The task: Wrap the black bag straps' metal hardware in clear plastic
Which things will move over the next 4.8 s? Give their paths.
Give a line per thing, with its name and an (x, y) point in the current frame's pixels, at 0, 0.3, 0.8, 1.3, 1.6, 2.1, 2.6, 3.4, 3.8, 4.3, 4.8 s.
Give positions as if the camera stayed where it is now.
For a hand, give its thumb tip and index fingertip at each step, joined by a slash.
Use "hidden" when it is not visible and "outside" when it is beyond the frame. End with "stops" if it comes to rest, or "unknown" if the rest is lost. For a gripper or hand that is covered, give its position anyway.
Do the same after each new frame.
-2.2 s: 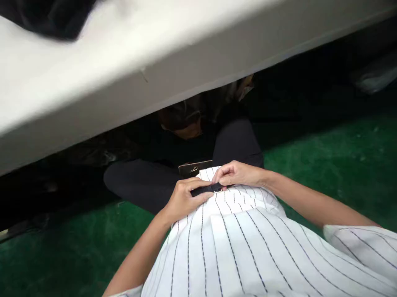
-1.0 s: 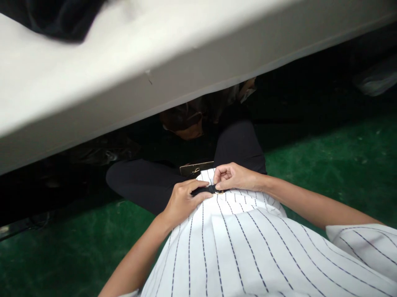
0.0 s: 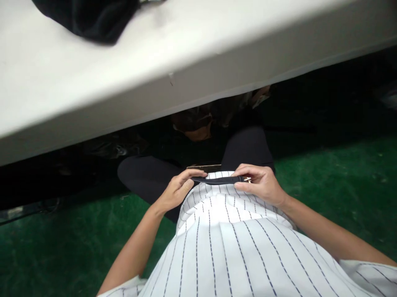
black strap with gold buckle: (218, 180) (221, 175) (206, 187) (207, 190) (208, 190) (215, 186) (206, 174) (218, 183) (217, 179) (217, 185) (213, 183)
left hand: (195, 179)/(204, 175) (202, 183)/(203, 187) (195, 189)/(197, 190) (170, 191)/(168, 196) (175, 188)/(174, 193) (198, 187)/(197, 192) (176, 186)/(180, 184) (184, 177)/(181, 173) (183, 173)/(187, 169) (212, 193)/(210, 182) (214, 190)/(216, 179)
right hand: (233, 187)/(232, 180) (244, 172)/(240, 168) (213, 197)/(203, 186) (234, 195)/(224, 179) (239, 198)/(225, 174) (230, 174)/(216, 167) (224, 174)/(216, 167) (195, 191)/(193, 186) (210, 189)/(208, 182) (226, 194)/(216, 178) (219, 184)/(221, 185)

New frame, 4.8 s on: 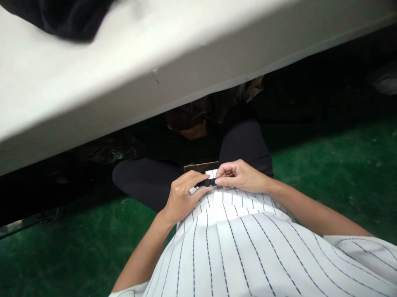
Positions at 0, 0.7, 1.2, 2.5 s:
black strap with gold buckle: (210, 182) (210, 184) (212, 187) (217, 187)
left hand: (211, 189)/(212, 178) (215, 190)/(216, 178) (215, 191)/(216, 181) (218, 193)/(220, 184)
right hand: (215, 183)/(218, 183) (214, 181)/(219, 186) (218, 187)/(220, 188) (224, 186)/(228, 192)

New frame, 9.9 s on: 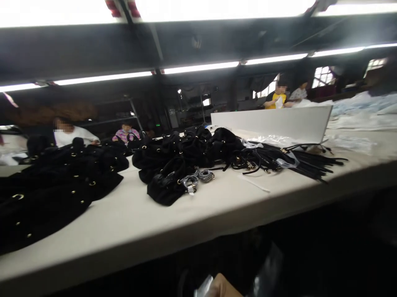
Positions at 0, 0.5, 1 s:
black strap with gold buckle: (226, 277) outside outside
clear plastic sleeve: (252, 226) outside outside

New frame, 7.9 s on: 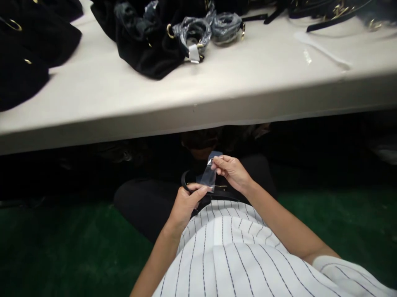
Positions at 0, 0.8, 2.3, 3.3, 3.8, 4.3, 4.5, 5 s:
black strap with gold buckle: (208, 196) (210, 194) (215, 196) (197, 187) (190, 196) (177, 200) (180, 190) (185, 197)
clear plastic sleeve: (210, 172) (209, 175) (218, 180) (224, 171) (221, 177) (204, 195) (215, 184) (235, 149)
left hand: (207, 188)/(208, 191) (207, 181)/(209, 179) (217, 190)/(216, 190) (176, 182)/(178, 186) (171, 190)/(173, 194) (145, 191)/(153, 192) (140, 198)/(152, 196) (110, 222)/(116, 222)
right hand: (214, 158)/(214, 165) (209, 180)/(205, 181) (216, 169)/(214, 178) (225, 174)/(221, 177) (219, 176)/(222, 183) (210, 210)/(212, 211) (216, 190)/(215, 192) (233, 150)/(234, 151)

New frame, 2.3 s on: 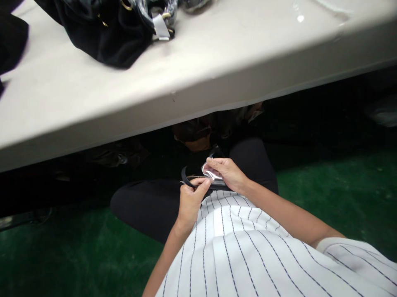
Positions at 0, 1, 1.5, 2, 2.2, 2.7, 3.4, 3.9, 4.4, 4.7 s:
black strap with gold buckle: (211, 187) (191, 181) (185, 191) (171, 199) (172, 188) (181, 192) (146, 183) (168, 195) (194, 201) (190, 234)
clear plastic sleeve: (212, 172) (217, 161) (214, 168) (199, 189) (207, 176) (227, 136) (224, 140) (241, 126) (222, 156) (208, 178)
left hand: (211, 181)/(212, 181) (168, 180)/(172, 184) (163, 190)/(167, 192) (135, 195)/(145, 194) (131, 203)/(146, 197) (107, 229)/(115, 228) (32, 260)/(3, 260) unknown
right hand: (207, 160)/(207, 170) (218, 163)/(215, 167) (212, 167)/(216, 173) (205, 203)/(208, 203) (209, 183)/(209, 185) (225, 137)/(226, 137) (223, 140)/(223, 140) (242, 127)/(241, 127) (219, 171)/(219, 173) (202, 218)/(201, 219)

